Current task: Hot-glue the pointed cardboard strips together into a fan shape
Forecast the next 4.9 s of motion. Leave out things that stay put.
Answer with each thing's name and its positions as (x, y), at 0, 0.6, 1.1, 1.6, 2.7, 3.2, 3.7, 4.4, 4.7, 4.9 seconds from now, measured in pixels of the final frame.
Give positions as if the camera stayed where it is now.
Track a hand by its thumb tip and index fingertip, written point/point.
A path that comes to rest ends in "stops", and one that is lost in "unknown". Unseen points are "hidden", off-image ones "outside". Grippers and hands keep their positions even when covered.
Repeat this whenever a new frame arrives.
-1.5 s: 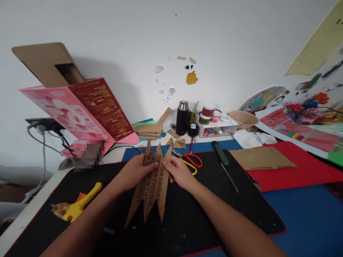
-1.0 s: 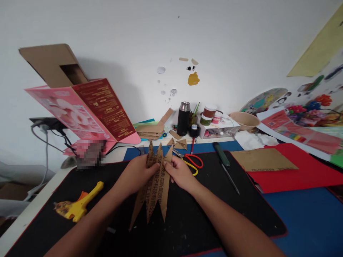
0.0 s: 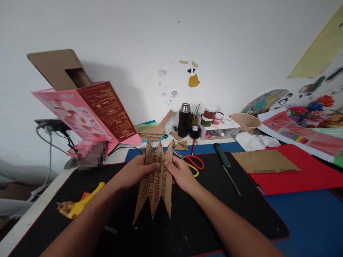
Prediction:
joined pointed cardboard strips: (155, 182) (154, 184) (154, 182) (154, 181) (153, 182) (151, 181) (153, 180) (154, 172) (153, 162) (153, 162)
left hand: (163, 165)/(164, 165) (161, 167)/(161, 170) (161, 164)/(160, 166) (161, 164)/(161, 166) (159, 165)/(159, 168) (158, 164)/(156, 167) (158, 164)/(156, 168) (159, 160)/(160, 161) (155, 152)/(155, 153) (155, 154)/(155, 154)
right hand: (162, 160)/(163, 165) (160, 164)/(161, 168) (161, 162)/(160, 165) (160, 163)/(162, 167) (159, 164)/(161, 169) (157, 168)/(159, 168) (157, 168)/(159, 168) (159, 165)/(160, 166) (155, 169)/(156, 170) (156, 168)/(158, 171)

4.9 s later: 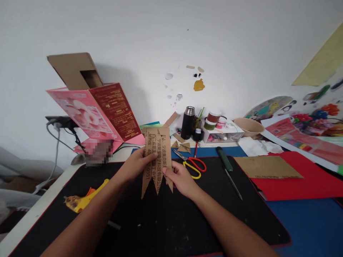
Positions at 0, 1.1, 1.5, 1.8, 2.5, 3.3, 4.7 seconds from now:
left hand: (160, 154)/(160, 155) (159, 159)/(159, 156) (159, 158)/(159, 156) (159, 160)/(160, 157) (159, 160)/(161, 158) (159, 162)/(160, 160) (162, 169)/(165, 167)
right hand: (161, 168)/(162, 171) (158, 175)/(161, 175) (158, 174)/(161, 174) (159, 171)/(160, 174) (158, 173)/(160, 174) (158, 172)/(161, 177) (161, 168)/(163, 173)

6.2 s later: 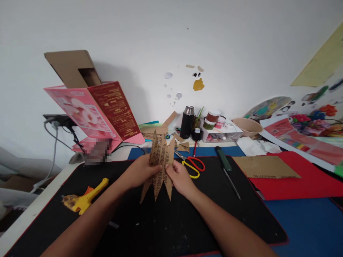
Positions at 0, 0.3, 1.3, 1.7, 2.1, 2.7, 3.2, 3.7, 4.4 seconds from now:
joined pointed cardboard strips: (160, 166) (156, 155) (143, 192) (145, 186) (152, 189) stops
left hand: (164, 166)/(165, 166) (160, 155)/(159, 155) (141, 178)/(146, 181) (151, 172)/(150, 175) (155, 177)/(156, 178) (153, 177)/(155, 178) (154, 177)/(154, 178) (151, 176)/(154, 178) (145, 176)/(152, 179)
right hand: (163, 163)/(162, 167) (163, 162)/(167, 169) (155, 183)/(161, 189) (160, 177)/(166, 179) (164, 177)/(165, 176) (165, 180)/(166, 176) stops

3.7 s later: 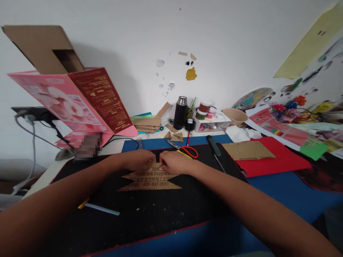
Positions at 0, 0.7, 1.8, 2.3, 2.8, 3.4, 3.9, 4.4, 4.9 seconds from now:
right hand: (162, 168)/(162, 165) (161, 169)/(162, 165) (161, 169)/(163, 166) (161, 169)/(162, 165) (161, 169)/(162, 165) (168, 164)/(166, 163) (181, 157)/(179, 158) (179, 161)/(177, 161) (179, 161)/(177, 161)

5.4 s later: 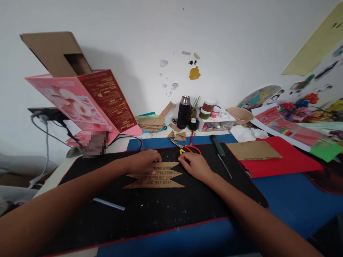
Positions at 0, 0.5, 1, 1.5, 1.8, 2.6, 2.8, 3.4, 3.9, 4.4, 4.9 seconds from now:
left hand: (153, 172)/(160, 164) (155, 172)/(156, 165) (153, 168)/(155, 167) (153, 167)/(155, 168) (154, 168)/(156, 167) (143, 169)/(147, 167) (145, 170)/(147, 169) (152, 169)/(152, 168) stops
right hand: (180, 160)/(179, 160) (167, 166)/(167, 161) (165, 166)/(166, 164) (165, 167)/(166, 163) (165, 168)/(166, 165) (165, 169)/(166, 166) (164, 169)/(166, 166) (166, 168)/(167, 167) (169, 170)/(170, 168) (168, 169)/(169, 168) (172, 165)/(171, 168)

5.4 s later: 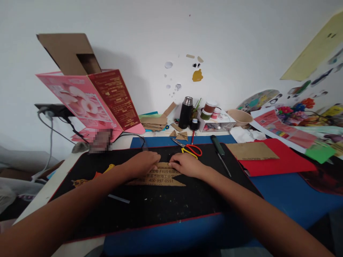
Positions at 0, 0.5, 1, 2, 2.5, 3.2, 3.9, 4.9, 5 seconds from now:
joined pointed cardboard strips: (158, 175) (157, 176) (165, 149) (153, 143) (160, 146) (164, 143) (165, 145) (170, 148) (170, 148)
left hand: (155, 167)/(155, 167) (155, 167)/(155, 167) (144, 143)/(143, 141) (131, 129)/(158, 127) (141, 129)/(169, 132) (148, 125)/(174, 130) (158, 126)/(172, 127) (176, 141)/(175, 143) (175, 141)/(173, 144)
right hand: (170, 164)/(171, 166) (166, 167)/(169, 168) (175, 149)/(175, 153) (164, 145)/(164, 152) (174, 141)/(166, 152) (175, 142)/(163, 149) (173, 145)/(163, 150) (180, 136)/(183, 146) (179, 137)/(183, 147)

